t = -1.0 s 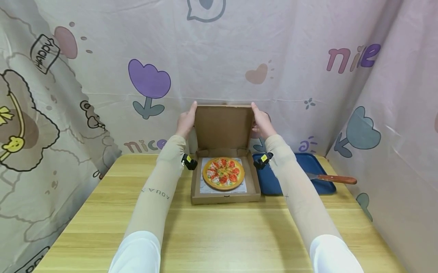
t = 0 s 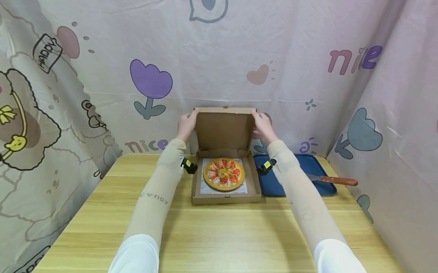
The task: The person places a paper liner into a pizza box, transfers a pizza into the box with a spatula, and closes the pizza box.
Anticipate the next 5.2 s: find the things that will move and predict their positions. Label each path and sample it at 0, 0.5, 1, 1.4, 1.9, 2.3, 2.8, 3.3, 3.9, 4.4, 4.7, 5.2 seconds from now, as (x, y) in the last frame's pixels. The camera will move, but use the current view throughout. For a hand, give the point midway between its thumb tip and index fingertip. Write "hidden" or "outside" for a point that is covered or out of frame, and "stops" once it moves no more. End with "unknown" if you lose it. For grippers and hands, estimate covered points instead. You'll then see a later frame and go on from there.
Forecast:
cardboard pizza box lid: (224, 130) (225, 131) (225, 132) (225, 133) (225, 134) (225, 135) (225, 137) (225, 138) (226, 140) (226, 142) (226, 144) (226, 148)
left hand: (193, 111) (192, 114) (193, 117) (192, 120) (192, 122) (192, 124) (191, 127) (192, 129) (192, 134) (192, 138) (192, 140) (191, 145)
right hand: (251, 111) (252, 113) (253, 116) (253, 118) (253, 121) (253, 123) (253, 126) (254, 129) (254, 132) (254, 137) (255, 139) (255, 145)

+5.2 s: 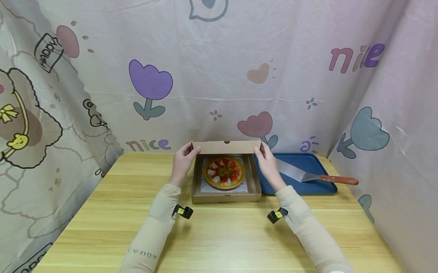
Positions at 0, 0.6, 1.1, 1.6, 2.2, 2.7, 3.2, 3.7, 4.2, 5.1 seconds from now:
cardboard pizza box lid: (226, 147) (226, 152) (226, 154) (226, 155) (226, 158) (226, 161) (226, 162) (225, 164) stops
left hand: (191, 144) (192, 150) (192, 155) (193, 160) (193, 166) (193, 171) (193, 174) (194, 178) stops
right hand: (255, 144) (254, 150) (253, 154) (252, 159) (251, 166) (250, 172) (250, 177) (249, 180) stops

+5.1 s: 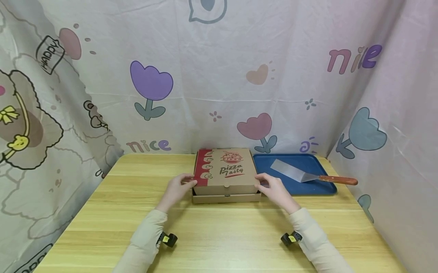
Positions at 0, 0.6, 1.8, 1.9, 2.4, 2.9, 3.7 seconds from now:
left hand: (191, 180) (188, 182) (188, 190) stops
right hand: (251, 183) (258, 179) (257, 189) stops

